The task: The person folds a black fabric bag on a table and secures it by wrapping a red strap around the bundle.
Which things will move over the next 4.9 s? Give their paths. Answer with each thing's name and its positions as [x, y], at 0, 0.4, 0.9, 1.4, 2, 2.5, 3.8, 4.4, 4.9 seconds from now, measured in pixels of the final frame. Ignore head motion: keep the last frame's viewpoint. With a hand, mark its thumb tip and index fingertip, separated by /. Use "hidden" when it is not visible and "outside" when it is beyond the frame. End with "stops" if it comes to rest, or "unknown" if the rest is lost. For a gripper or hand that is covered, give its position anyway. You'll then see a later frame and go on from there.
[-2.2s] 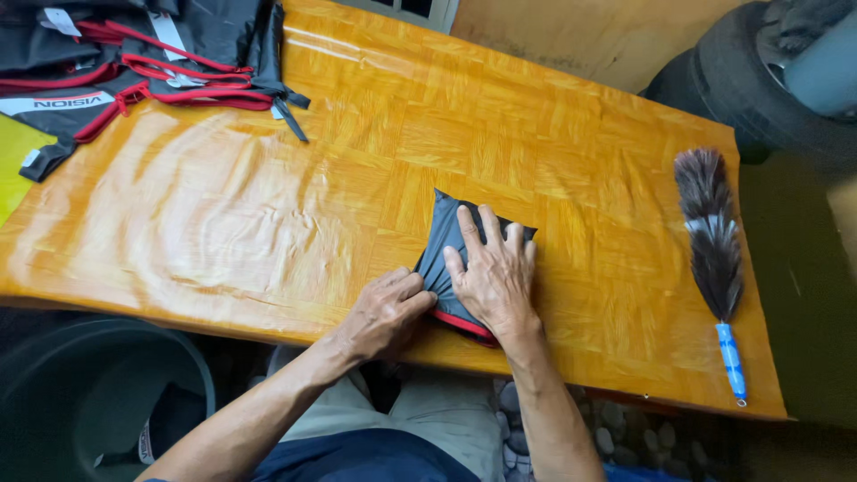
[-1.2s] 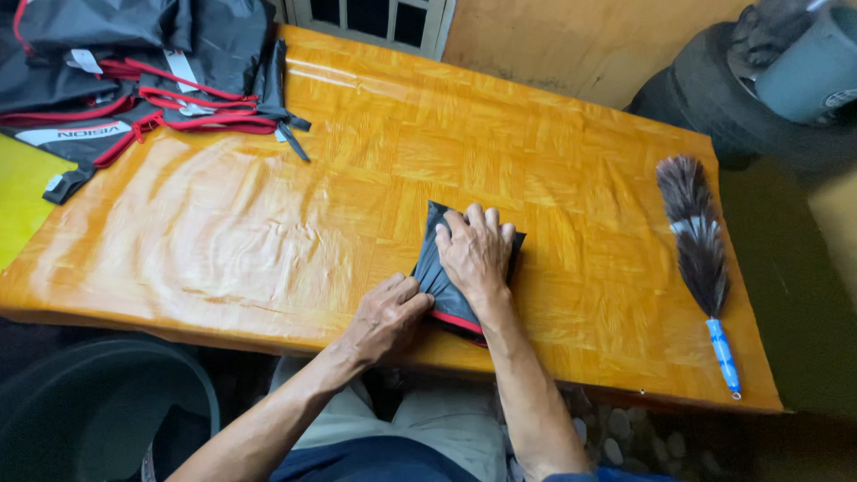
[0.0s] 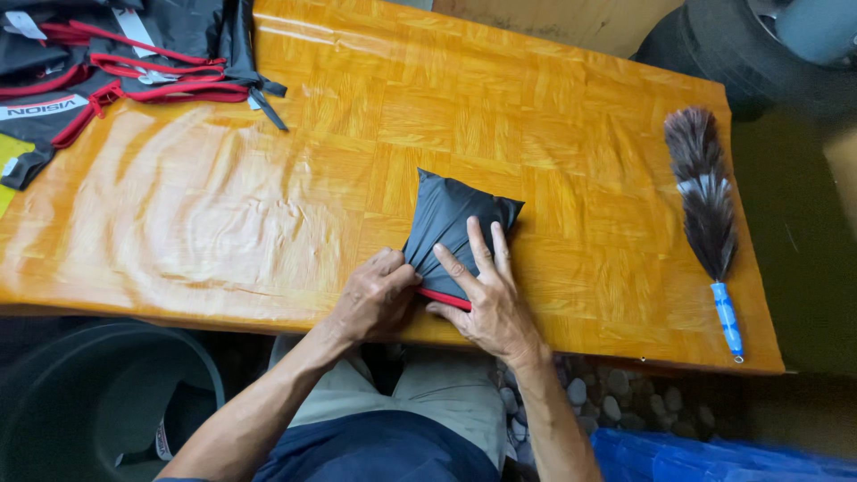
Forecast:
black pouch with red zipper: [458, 241] [458, 241] [464, 237] [465, 244] [463, 276] [444, 271] stops
left hand: [416, 275]/[409, 287] [412, 287]/[405, 285] [420, 298]/[408, 277] [443, 287]/[417, 281] [443, 289]/[450, 222] [460, 242]/[456, 216] [436, 213]/[436, 204] [436, 207]/[444, 199] [438, 220]/[442, 211]
right hand: [425, 307]/[436, 249] [447, 300]/[444, 282] [461, 305]/[453, 291] [452, 298]/[473, 274] [479, 289]/[475, 265] [451, 253]/[430, 234] [439, 257]/[429, 221] [447, 240]/[433, 218] [445, 244]/[429, 225]

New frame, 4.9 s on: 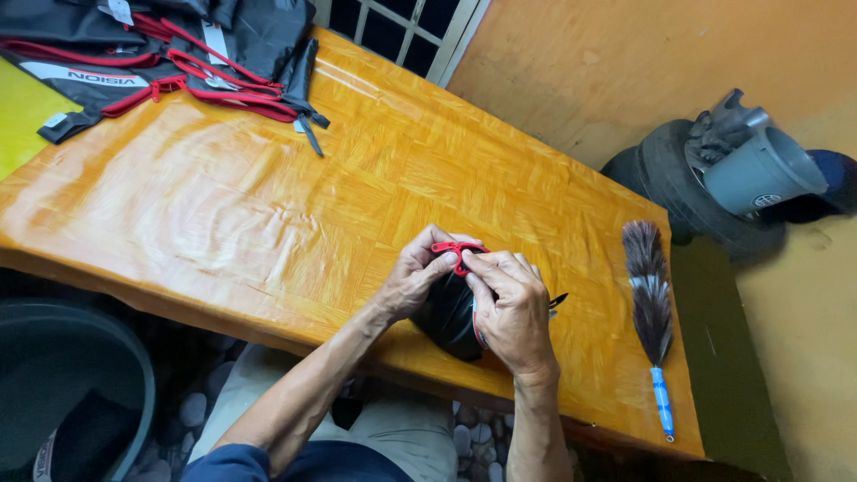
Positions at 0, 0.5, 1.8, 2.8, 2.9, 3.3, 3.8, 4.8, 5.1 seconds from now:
black pouch with red zipper: [458, 303] [456, 307] [472, 318] [483, 323] [484, 323] [480, 324] [468, 324] [456, 323] [454, 322]
left hand: [462, 255]/[464, 249] [455, 257]/[460, 251] [454, 268]/[459, 254] [464, 278]/[465, 270] [464, 277]/[464, 271] [455, 277]/[454, 272] [458, 271]/[457, 264] [445, 281]/[448, 269] [451, 288]/[437, 277]
right hand: [468, 273]/[459, 255] [465, 279]/[460, 265] [425, 273]/[423, 285] [446, 264]/[444, 270] [451, 263]/[447, 268] [464, 262]/[465, 265] [451, 310]/[467, 279] [459, 309]/[467, 283] [461, 306]/[465, 279]

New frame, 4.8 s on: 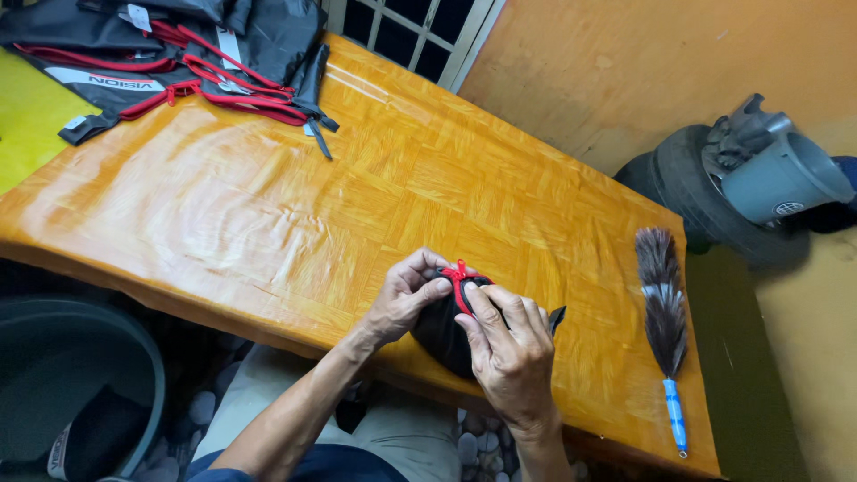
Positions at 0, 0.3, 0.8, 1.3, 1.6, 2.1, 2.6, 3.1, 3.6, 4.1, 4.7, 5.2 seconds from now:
black pouch with red zipper: [458, 327] [455, 326] [456, 325] [455, 330] [456, 333] [455, 334] [464, 336] [475, 333] [469, 333] [449, 335] [441, 334] [433, 335]
left hand: [447, 284]/[451, 272] [454, 292]/[440, 280] [455, 288]/[438, 282] [454, 292]/[437, 286] [456, 292]/[436, 289] [453, 292]/[432, 288] [459, 290]/[440, 286] [454, 287]/[437, 282] [450, 281]/[433, 282] [442, 322]/[436, 282] [450, 311]/[446, 281] [445, 313]/[446, 285]
right hand: [460, 313]/[469, 287] [462, 310]/[467, 282] [461, 309]/[458, 279] [463, 308]/[458, 289] [464, 310]/[467, 299] [457, 314]/[459, 282] [450, 315]/[462, 280] [459, 271]/[450, 276] [469, 282]/[476, 290] [447, 320]/[460, 291] [448, 308]/[445, 288] [442, 307]/[437, 292]

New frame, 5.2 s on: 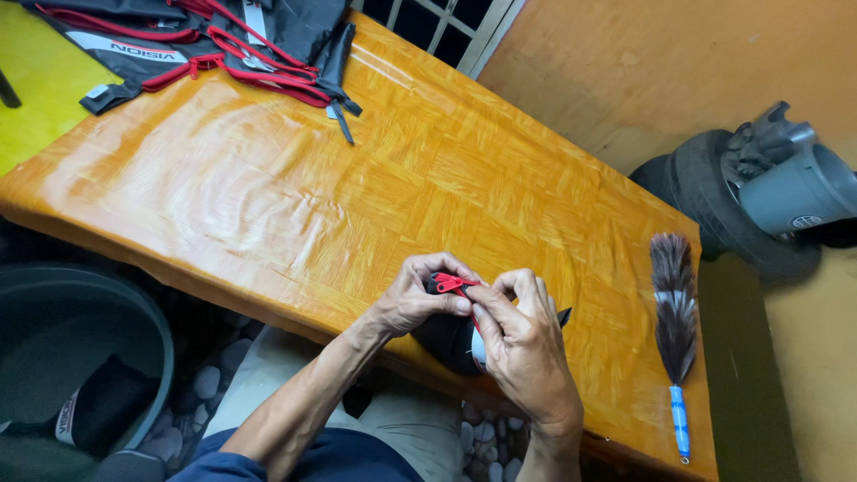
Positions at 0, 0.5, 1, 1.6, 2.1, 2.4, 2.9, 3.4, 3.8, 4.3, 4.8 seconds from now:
black pouch with red zipper: [458, 331] [462, 333] [457, 333] [460, 344] [462, 340] [473, 337] [479, 334] [466, 331] [462, 330] stops
left hand: [469, 309]/[470, 281] [474, 305]/[473, 285] [470, 307]/[471, 283] [473, 301]/[468, 288] [474, 300]/[460, 288] [476, 301]/[463, 287] [470, 276]/[464, 286] [471, 316]/[478, 284] [473, 307]/[471, 284] stops
right hand: [471, 304]/[466, 289] [484, 299]/[479, 292] [472, 304]/[464, 291] [445, 294]/[427, 292] [454, 286]/[455, 295] [477, 284]/[467, 303] [487, 278]/[468, 288] [477, 317]/[486, 289] [475, 308]/[476, 284] stops

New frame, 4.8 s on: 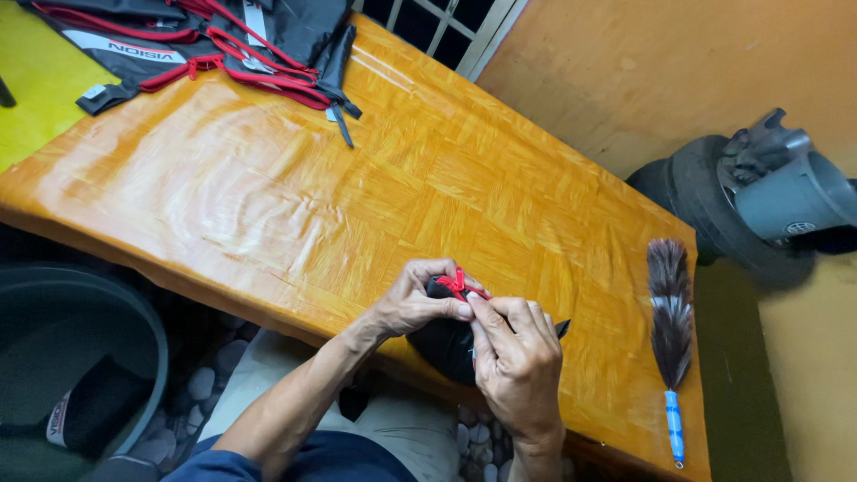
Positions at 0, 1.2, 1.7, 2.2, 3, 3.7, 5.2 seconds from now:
black pouch with red zipper: [455, 336] [487, 338] [484, 342] [465, 342] [451, 341] [462, 346] [453, 353]
left hand: [469, 314]/[459, 298] [478, 325]/[481, 317] [479, 332]/[477, 325] [444, 328]/[446, 298] [448, 311]/[445, 300] [462, 338]/[470, 308] [453, 338]/[465, 310]
right hand: [471, 313]/[471, 292] [485, 334]/[495, 332] [488, 333]/[496, 317] [479, 347]/[469, 313] [472, 347]/[455, 309] [477, 355]/[472, 320] [473, 340]/[476, 326]

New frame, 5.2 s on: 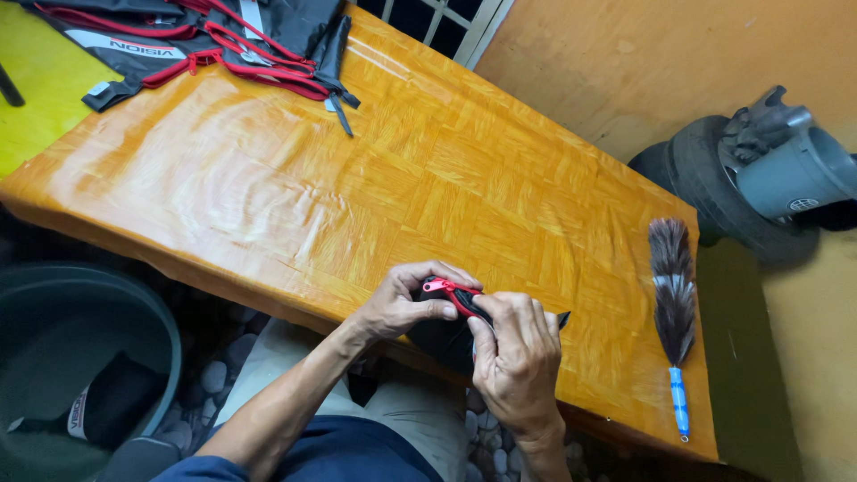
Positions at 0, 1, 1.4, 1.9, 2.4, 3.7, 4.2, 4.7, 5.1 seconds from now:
black pouch with red zipper: [455, 328] [456, 332] [464, 349] [479, 340] [491, 342] [465, 292] [465, 290] stops
left hand: [455, 314]/[466, 288] [460, 304]/[461, 292] [463, 305]/[460, 294] [468, 296]/[457, 295] [476, 296]/[467, 299] [467, 293]/[466, 251] [467, 293]/[466, 261] stops
right hand: [474, 315]/[476, 301] [464, 332]/[470, 294] [439, 299]/[443, 301] [469, 295]/[479, 306] [495, 314]/[493, 319] [475, 285]/[478, 277] [475, 285]/[486, 266] [470, 292]/[463, 268] [471, 286]/[472, 268]

